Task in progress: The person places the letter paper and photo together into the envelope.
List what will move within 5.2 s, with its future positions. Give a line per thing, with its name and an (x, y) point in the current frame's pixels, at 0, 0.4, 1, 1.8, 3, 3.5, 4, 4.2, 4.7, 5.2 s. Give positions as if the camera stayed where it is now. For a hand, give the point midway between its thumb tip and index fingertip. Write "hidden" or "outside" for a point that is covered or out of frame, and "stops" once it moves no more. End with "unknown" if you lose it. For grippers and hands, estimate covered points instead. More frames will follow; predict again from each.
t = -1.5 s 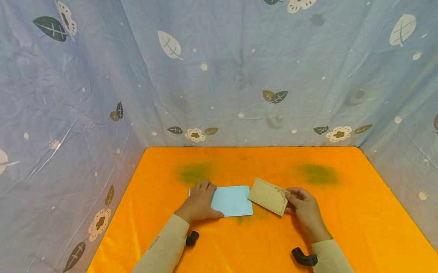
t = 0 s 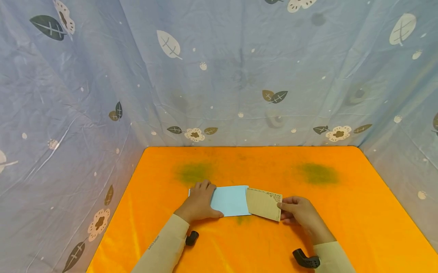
folded tan letter paper with photo: (264, 205) (263, 204) (261, 203) (259, 203) (257, 203) (256, 203) (255, 203) stops
right hand: (281, 204) (282, 204) (278, 201) (276, 200) (270, 199) (268, 200) (265, 200) (264, 200) (262, 200) (260, 200)

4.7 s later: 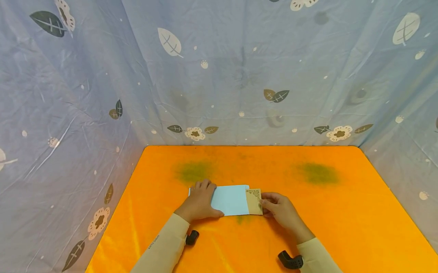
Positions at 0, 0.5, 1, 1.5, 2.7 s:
right hand: (262, 199) (261, 199) (259, 199) (256, 198) (250, 198)

